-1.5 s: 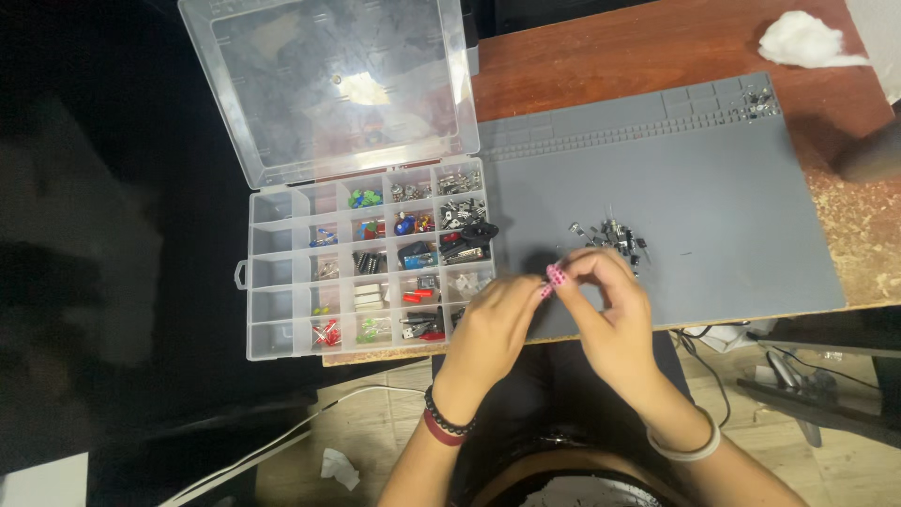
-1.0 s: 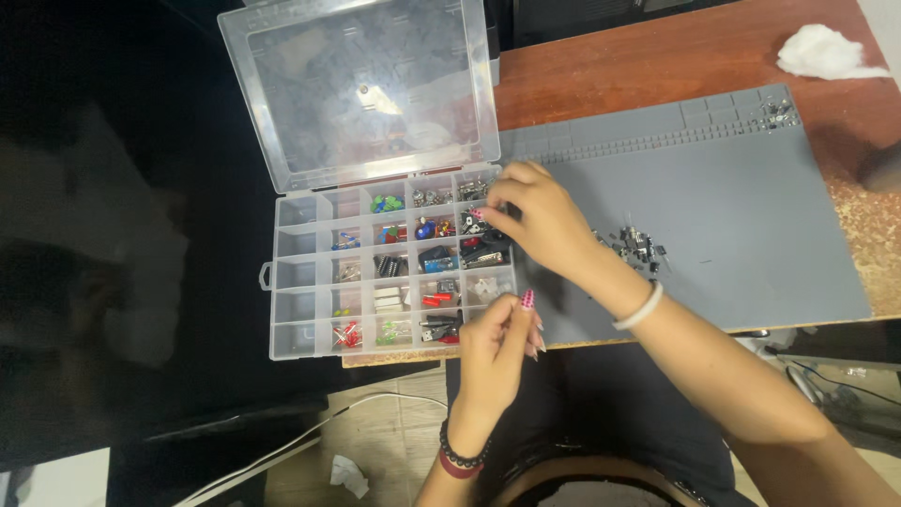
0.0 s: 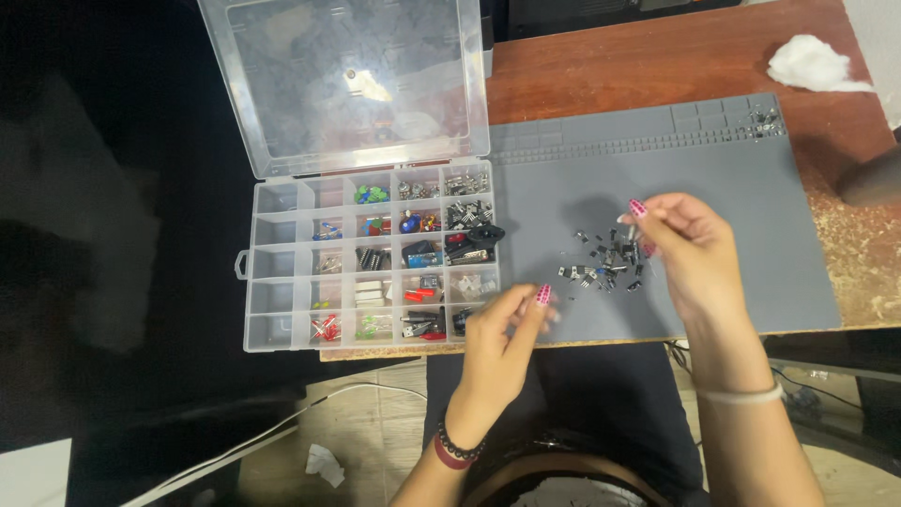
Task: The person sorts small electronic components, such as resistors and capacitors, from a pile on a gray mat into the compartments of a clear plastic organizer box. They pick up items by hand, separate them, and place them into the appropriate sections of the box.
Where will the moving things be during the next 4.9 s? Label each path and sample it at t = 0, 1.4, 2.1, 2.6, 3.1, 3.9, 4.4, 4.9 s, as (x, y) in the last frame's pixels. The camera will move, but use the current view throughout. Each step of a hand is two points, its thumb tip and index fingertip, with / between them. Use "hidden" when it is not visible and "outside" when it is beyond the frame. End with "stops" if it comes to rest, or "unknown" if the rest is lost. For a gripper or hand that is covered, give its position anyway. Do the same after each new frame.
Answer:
left hand: (541, 301)/(554, 301) (315, 260)/(313, 250) (560, 314)/(566, 296) (574, 290)/(582, 280) (649, 313)/(647, 296) (598, 269)/(612, 271) (581, 285)/(590, 258) (552, 321)/(552, 310)
right hand: (638, 213)/(643, 214) (652, 261)/(669, 259) (621, 272)/(615, 254) (622, 253)/(623, 252) (677, 232)/(678, 233) (633, 262)/(631, 243) (608, 261)/(606, 274) (583, 281)/(569, 320)

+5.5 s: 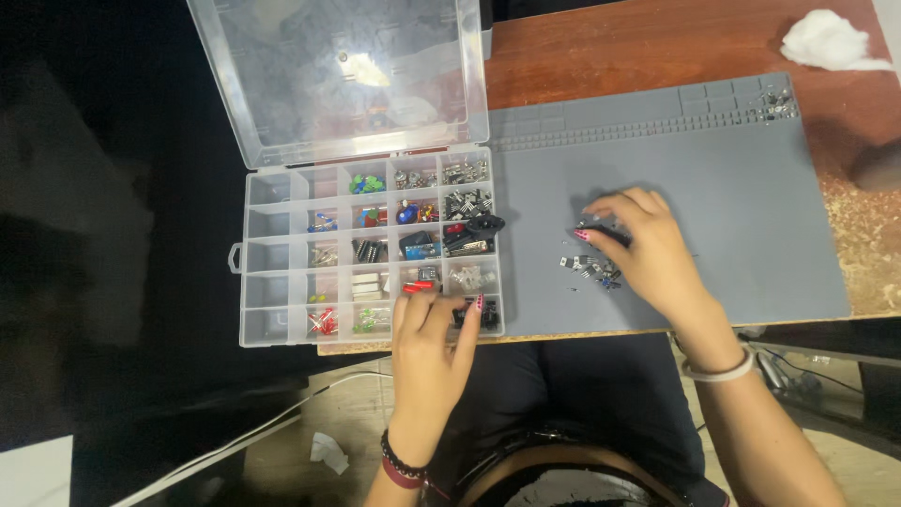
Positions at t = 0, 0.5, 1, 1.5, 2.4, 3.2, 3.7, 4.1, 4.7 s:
small black and silver component: hidden hidden hidden hidden hidden (574, 254) (560, 276) (562, 273) (527, 250)
left hand: (474, 310)/(465, 306) (489, 309)/(487, 294) (557, 299)/(566, 270) (520, 301)/(523, 297) (415, 282)/(409, 274) (542, 288)/(544, 274) (552, 285)/(558, 273) (564, 282)/(565, 268) (519, 256)/(515, 252)
right hand: (585, 236)/(588, 217) (592, 220)/(597, 223) (566, 290)/(561, 294) (551, 317)/(531, 322) (603, 272)/(603, 260) (577, 247)/(576, 244) (569, 261)/(572, 246) (568, 266)/(562, 249) (564, 252)/(560, 237)

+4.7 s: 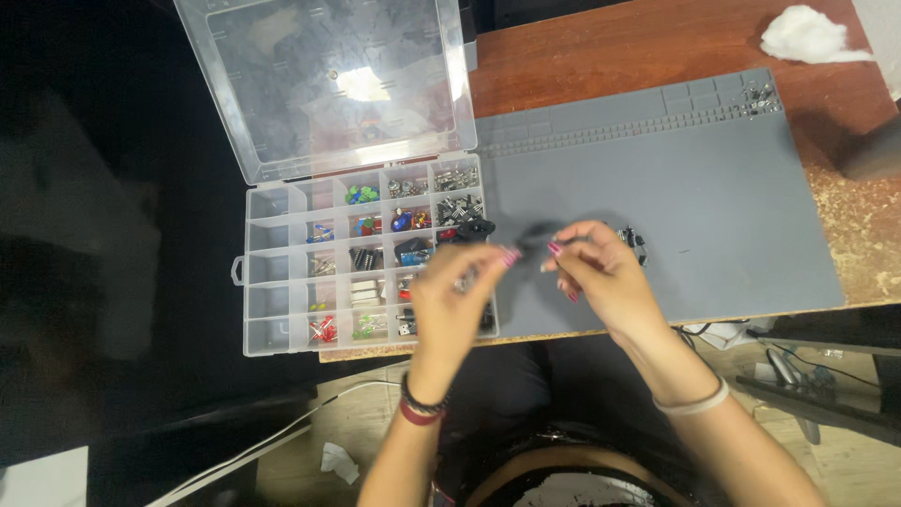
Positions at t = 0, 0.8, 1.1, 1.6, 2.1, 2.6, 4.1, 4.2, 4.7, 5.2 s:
small silver metal component: hidden hidden hidden hidden hidden (594, 244) (563, 265) (557, 267) (432, 283) (401, 290)
left hand: (510, 258)/(507, 255) (461, 218)/(458, 206) (535, 272)/(541, 255) (546, 283)/(552, 271) (551, 283)/(557, 271) (555, 282)/(560, 268) (551, 282)/(547, 275) (547, 288)/(550, 266) (393, 322)/(394, 313) (355, 320)/(347, 308)
right hand: (558, 253)/(554, 239) (539, 199)/(543, 182) (586, 243)/(589, 221) (587, 241)/(587, 236) (600, 257)/(609, 225) (598, 249)/(605, 243) (578, 275)/(570, 275) (563, 282)/(551, 284) (444, 285)/(442, 276) (410, 295)/(409, 292)

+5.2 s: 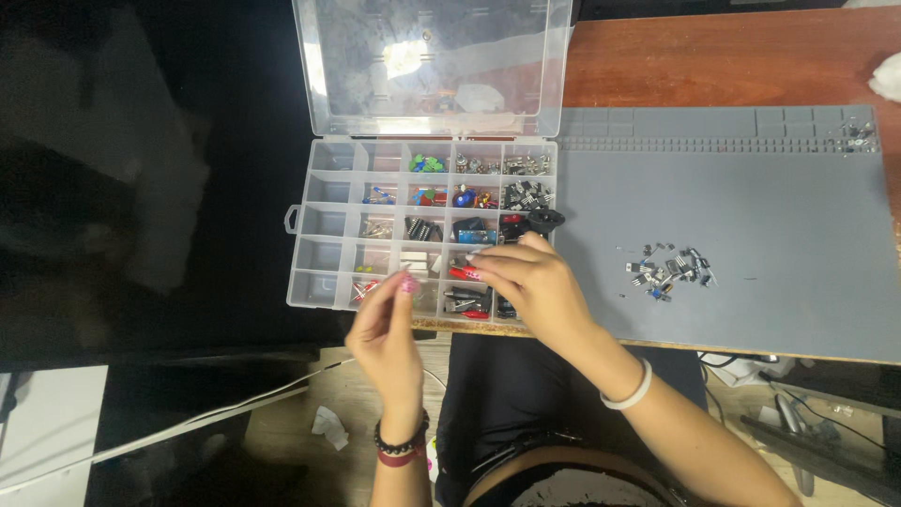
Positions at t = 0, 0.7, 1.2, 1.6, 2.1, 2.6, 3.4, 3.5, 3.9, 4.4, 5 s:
small black capacitor: hidden hidden hidden hidden hidden hidden hidden hidden hidden (697, 268) (699, 225)
left hand: (411, 286)/(406, 272) (558, 313)/(556, 293) (589, 305)/(595, 316) (535, 277)/(546, 294) (537, 279)/(547, 295) (584, 316)/(592, 289) (365, 251)/(362, 253) (367, 253)/(366, 255) (366, 257)/(366, 262) (370, 260)/(366, 255) (533, 242)/(533, 224)
right hand: (475, 269)/(474, 266) (570, 301)/(564, 324) (603, 288)/(581, 308) (645, 270)/(628, 286) (556, 340)/(554, 324) (608, 302)/(594, 312) (695, 270)/(701, 266) (692, 279)/(703, 261) (691, 275)/(692, 260) (695, 277)/(706, 265) (701, 235)/(709, 221)

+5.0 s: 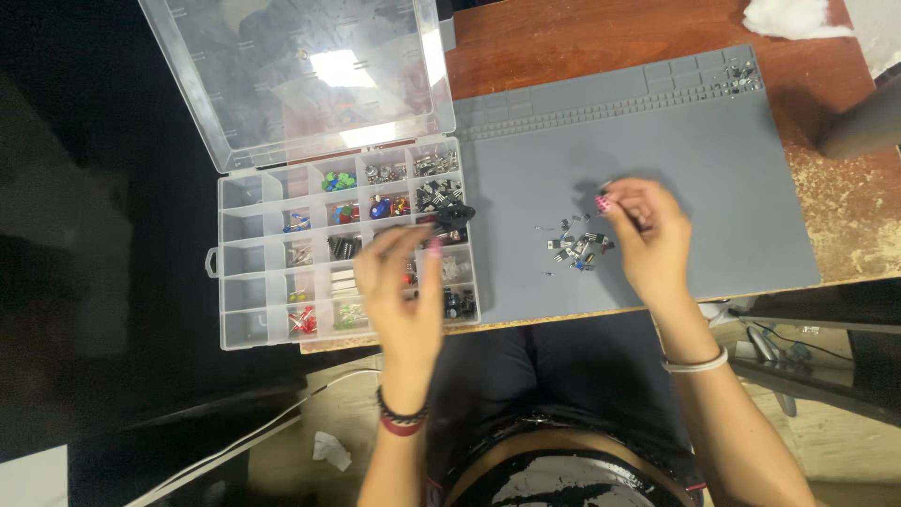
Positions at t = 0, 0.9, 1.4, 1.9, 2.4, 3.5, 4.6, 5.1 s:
black cylindrical capacitor: hidden hidden hidden hidden hidden (616, 237) (620, 245) (539, 280)
small black capacitor: (602, 193) (544, 243) hidden hidden hidden hidden hidden hidden
left hand: (430, 247)/(426, 229) (533, 254)/(539, 246) (439, 292)/(437, 296) (441, 301)/(440, 296) (464, 286)/(463, 280) (517, 286)/(520, 289) (439, 311)/(427, 291) (530, 290)/(537, 262)
right hand: (607, 202)/(610, 187) (556, 234)/(557, 230) (644, 218)/(635, 229) (621, 252)/(620, 237) (623, 245)/(619, 244) (546, 271)/(543, 314) (623, 253)/(626, 248) (562, 256)/(548, 273)

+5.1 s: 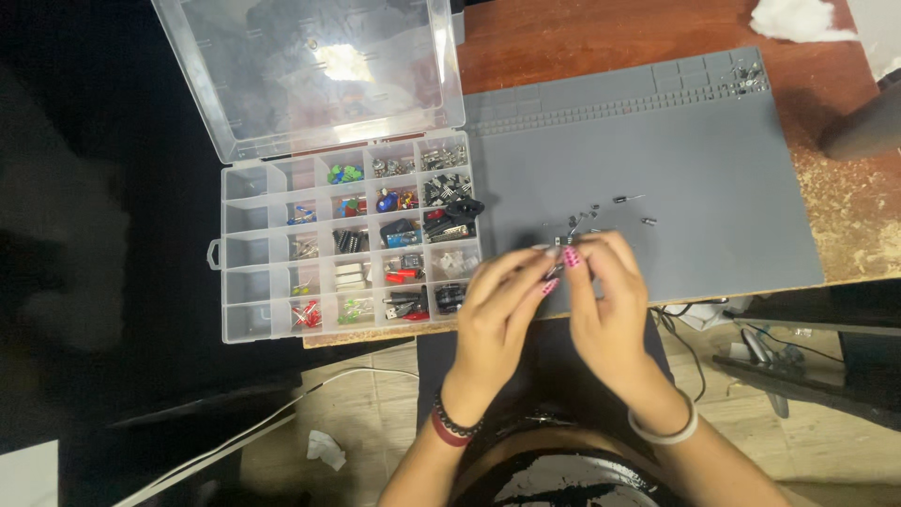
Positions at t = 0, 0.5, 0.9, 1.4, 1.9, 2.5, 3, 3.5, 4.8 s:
black capacitor with long leads: (621, 199) (621, 199) (621, 199) (621, 199) (621, 199) (621, 199) (621, 199) (639, 204) (463, 290)
short black capacitor: (649, 221) (649, 221) (641, 231) (632, 241) (625, 249) (536, 300) (460, 293) hidden hidden
black cylindrical capacitor: (555, 270) (517, 274) hidden hidden hidden hidden hidden hidden hidden
left hand: (543, 282)/(551, 253) (505, 281)/(508, 271) (450, 290)/(446, 290) (447, 302)/(447, 299) (524, 287)/(530, 258) (521, 318)/(524, 309) (458, 302)/(461, 295) (450, 302)/(444, 290) (468, 298)/(465, 297)
right hand: (575, 248)/(560, 266) (540, 272)/(528, 273) (651, 234)/(650, 243) (638, 249)/(649, 227) (633, 241)/(616, 260) (536, 287)/(532, 338) (641, 203)/(644, 179) (642, 213)/(644, 211) (533, 289)/(533, 294)

